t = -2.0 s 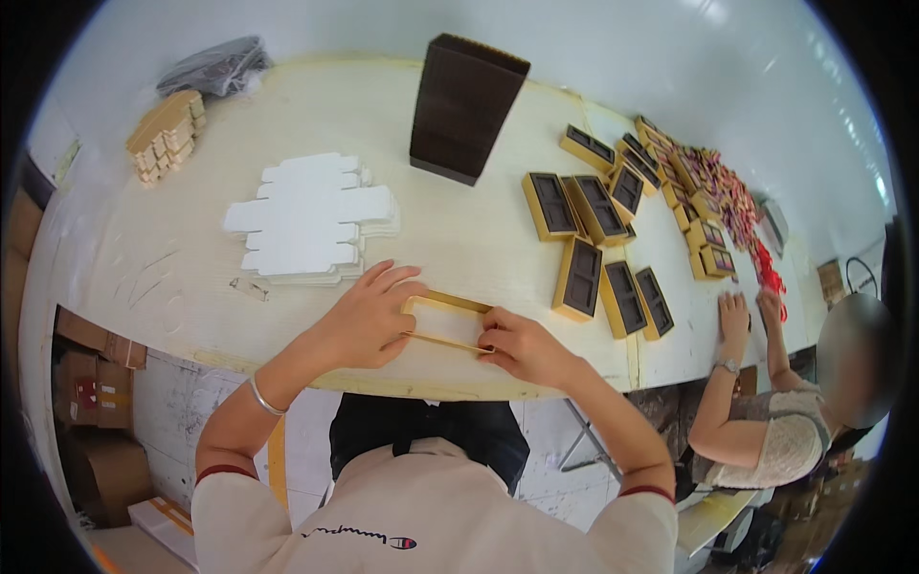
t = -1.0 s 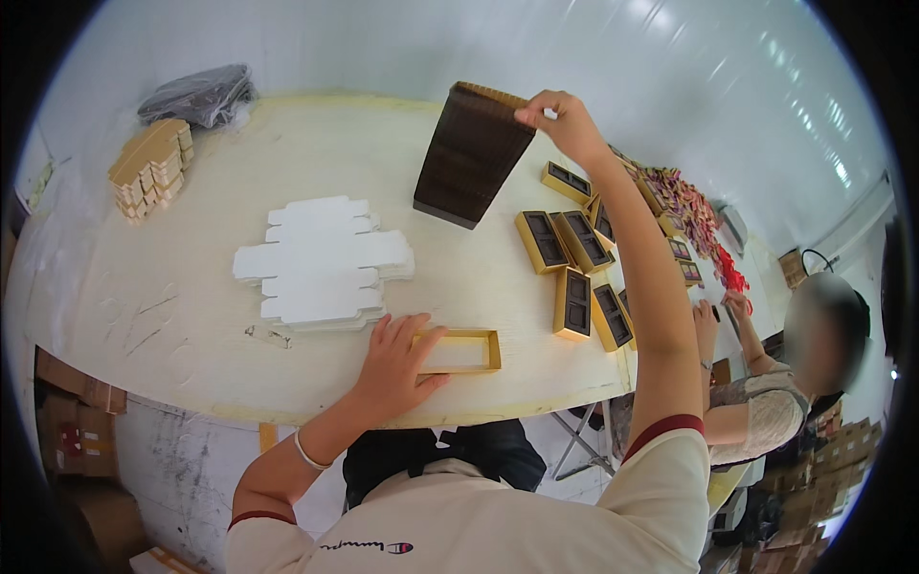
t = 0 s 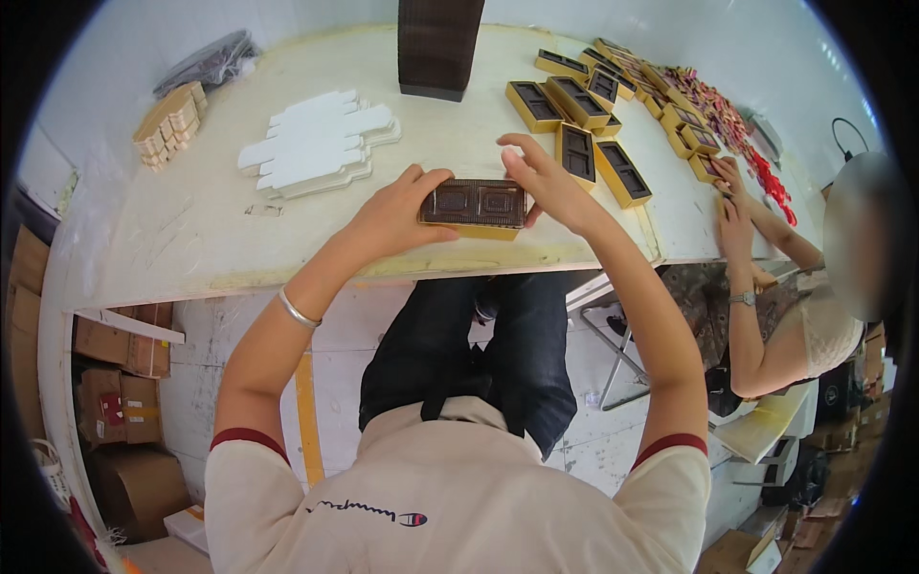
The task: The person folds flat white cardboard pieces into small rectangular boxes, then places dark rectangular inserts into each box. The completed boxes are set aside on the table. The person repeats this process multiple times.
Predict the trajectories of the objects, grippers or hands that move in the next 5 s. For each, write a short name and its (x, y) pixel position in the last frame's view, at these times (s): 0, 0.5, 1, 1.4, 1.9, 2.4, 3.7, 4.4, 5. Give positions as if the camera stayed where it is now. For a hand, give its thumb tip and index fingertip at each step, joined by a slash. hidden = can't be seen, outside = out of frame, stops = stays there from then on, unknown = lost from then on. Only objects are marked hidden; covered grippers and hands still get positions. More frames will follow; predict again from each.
gold cardboard box: (472, 215) (479, 219) (465, 217) (462, 225) (455, 221) (453, 208) (467, 197) (495, 177) (551, 138)
dark brown plastic insert: (475, 202) (486, 209) (467, 211) (464, 218) (457, 216) (454, 204) (468, 190) (495, 171) (552, 132)
left hand: (447, 238)/(449, 173) (448, 239)/(461, 171) (450, 236)/(457, 175) (442, 238)/(464, 175) (432, 247)/(466, 183) (458, 256)/(475, 185) (446, 207)/(468, 190) (461, 240)/(480, 195) (141, 460)/(206, 464)
right hand: (494, 162)/(494, 150) (507, 230)/(502, 198) (502, 238)/(492, 211) (495, 256)/(485, 215) (477, 256)/(480, 201) (498, 234)/(478, 202) (506, 210)/(493, 197) (530, 200)/(527, 186) (341, 190)/(337, 154)

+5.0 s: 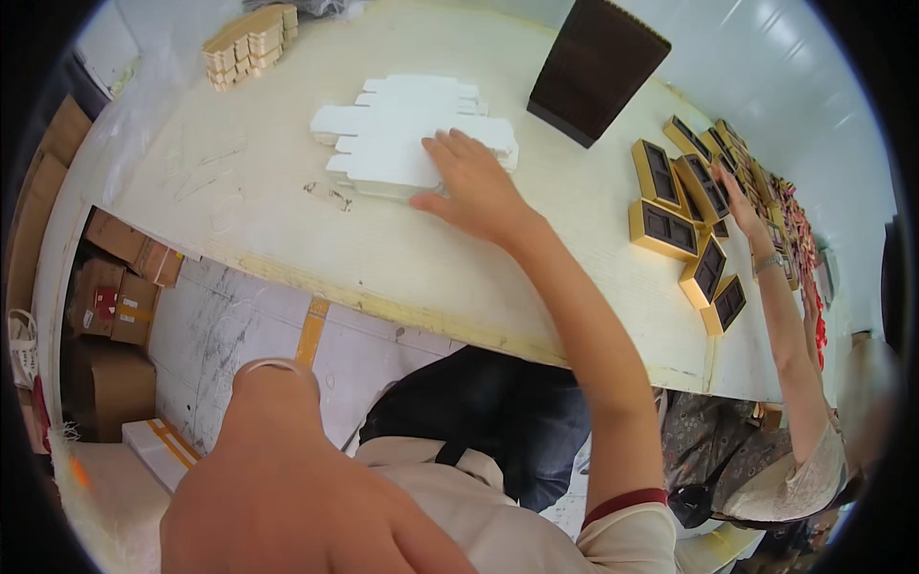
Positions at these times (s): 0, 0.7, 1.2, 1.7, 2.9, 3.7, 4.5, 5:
white and gold foldable cardboard box: (406, 129) (508, 224) (557, 287) (556, 286) (538, 322) (548, 320) (551, 326) (556, 312)
left hand: outside (467, 288)/(465, 261) (515, 346)/(530, 329) (508, 355)/(527, 336) (503, 278)/(543, 249) (520, 336)/(522, 318) (499, 375)/(518, 345) (529, 365)/(536, 353)
right hand: (429, 200)/(439, 156) (559, 289)/(561, 272) (555, 363)/(565, 342) (546, 365)/(558, 342) (565, 388)/(570, 363) (537, 361)/(545, 354) (540, 390)/(549, 358) (546, 366)/(559, 357)

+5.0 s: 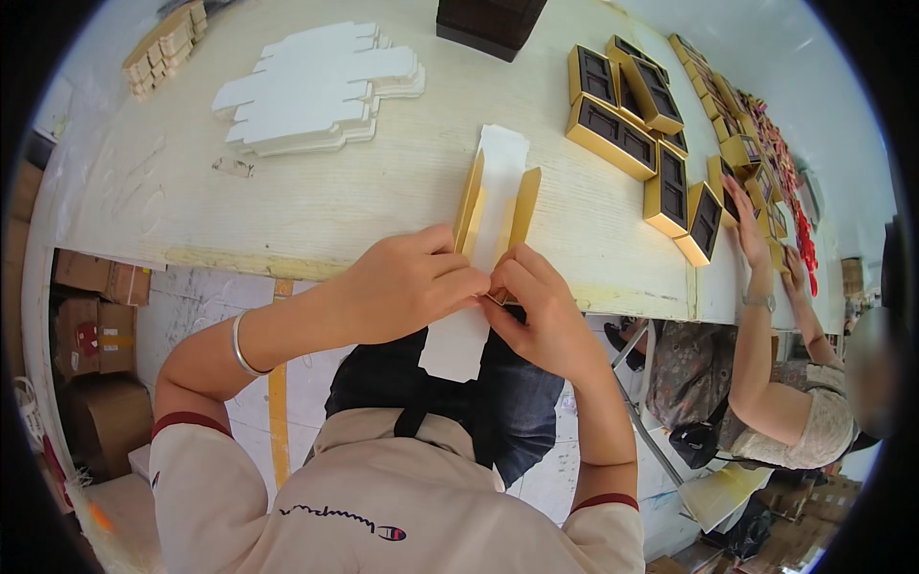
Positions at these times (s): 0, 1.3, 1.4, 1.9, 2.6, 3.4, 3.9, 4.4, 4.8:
white and gold foldable cardboard box: (484, 241) (475, 208) (475, 204) (481, 218) (464, 230) (466, 226) (471, 229) (473, 223) (483, 224)
left hand: (466, 308)/(470, 292) (467, 274)/(458, 225) (467, 274)/(462, 228) (410, 278)/(426, 267) (416, 258)/(446, 235) (456, 291)/(460, 283) (464, 300)/(473, 262) (465, 276)/(466, 233) (457, 291)/(446, 275)
right hand: (488, 307)/(498, 294) (479, 296)/(483, 262) (480, 296)/(488, 260) (447, 307)/(462, 293) (500, 318)/(501, 275) (488, 293)/(489, 272) (488, 302)/(493, 281) (483, 286)/(480, 263) (486, 298)/(489, 291)

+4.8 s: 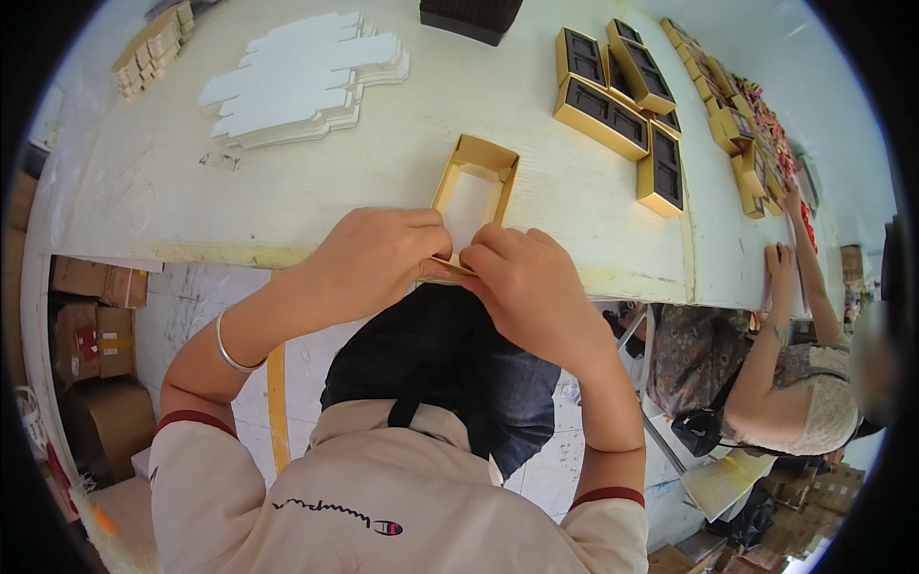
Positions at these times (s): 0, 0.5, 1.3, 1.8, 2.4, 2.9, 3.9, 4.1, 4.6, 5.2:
white and gold foldable cardboard box: (470, 205) (481, 212) (490, 223) (456, 218) (450, 225) (455, 227) (481, 236) (487, 236) (469, 214) (456, 221)
dark brown plastic insert: hidden hidden hidden outside outside outside (488, 221) (494, 223) (477, 206) (463, 212)
left hand: (444, 275)/(433, 258) (418, 261)/(419, 253) (433, 269)/(427, 263) (429, 303)/(411, 237) (414, 258)/(413, 187) (415, 260)/(416, 182) (436, 255)/(476, 176) (458, 260)/(495, 170) (481, 275)/(520, 185) (465, 265)/(499, 176)
right hand: (475, 281)/(477, 274) (527, 180)/(527, 149) (510, 176)/(517, 174) (548, 126)/(546, 114) outside outside (541, 270)/(541, 204) (528, 284)/(528, 239) (509, 264)/(501, 219) (485, 274)/(492, 222)

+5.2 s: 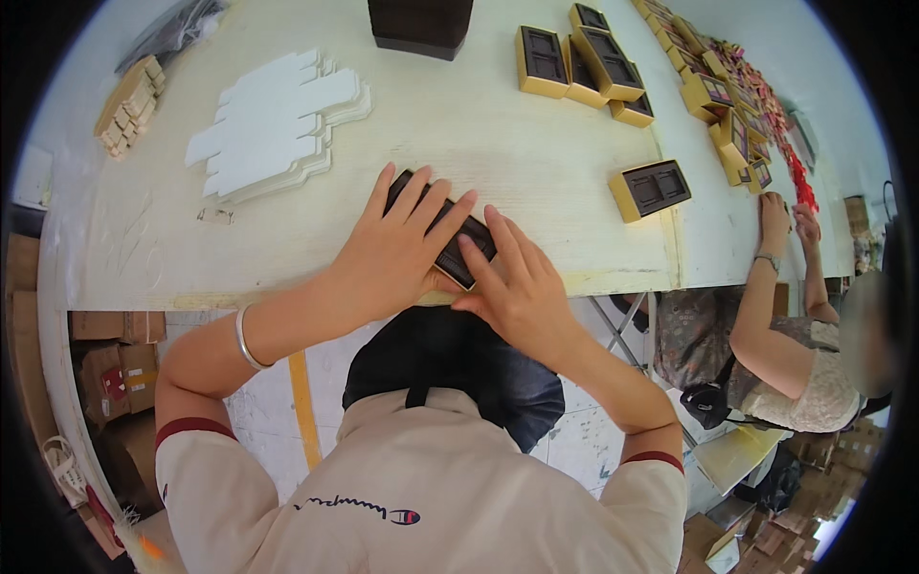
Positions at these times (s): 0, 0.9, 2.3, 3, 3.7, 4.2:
white and gold foldable cardboard box: (441, 235) (604, 130) stops
dark brown plastic insert: (444, 230) (609, 124) stops
white and gold foldable cardboard box: (270, 122) (270, 122) (269, 81) (440, 223) (467, 207) (463, 227)
right hand: (467, 288)/(465, 243) (330, 185)/(318, 135) (307, 144)/(309, 74) (486, 276)/(493, 260) (487, 267)/(501, 270) (499, 331)/(494, 277)

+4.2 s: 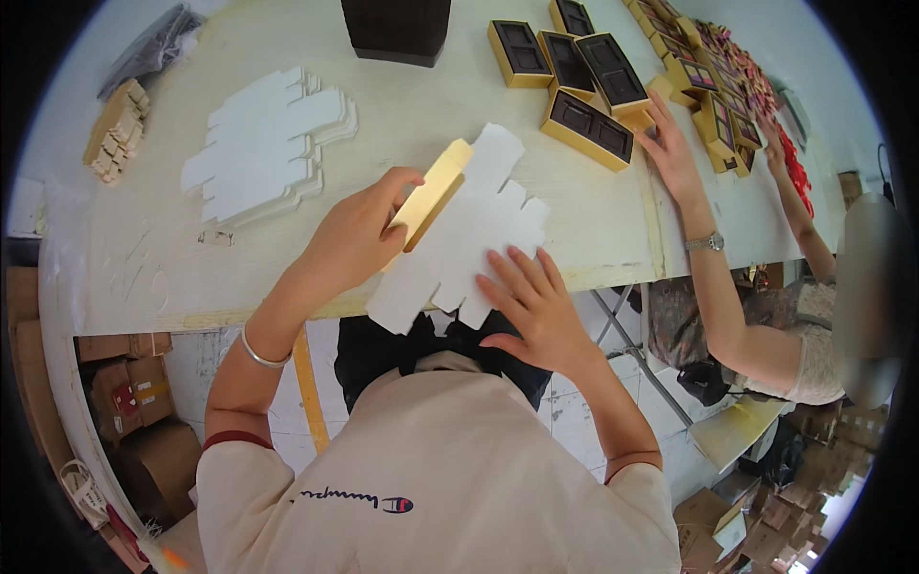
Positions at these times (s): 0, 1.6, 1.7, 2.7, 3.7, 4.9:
white and gold foldable cardboard box: (452, 230) (451, 265) (451, 265) (444, 177) (426, 154) (438, 197)
left hand: (396, 227)/(414, 188) (435, 317)/(427, 288) (435, 315)/(426, 288) (414, 239)/(431, 207) (444, 200)/(429, 194) (449, 259)/(446, 237)
right hand: (492, 325)/(484, 277) (480, 307)/(469, 286) (480, 304)/(470, 286) (462, 234)/(464, 201) (457, 198)/(443, 181) (464, 266)/(459, 245)

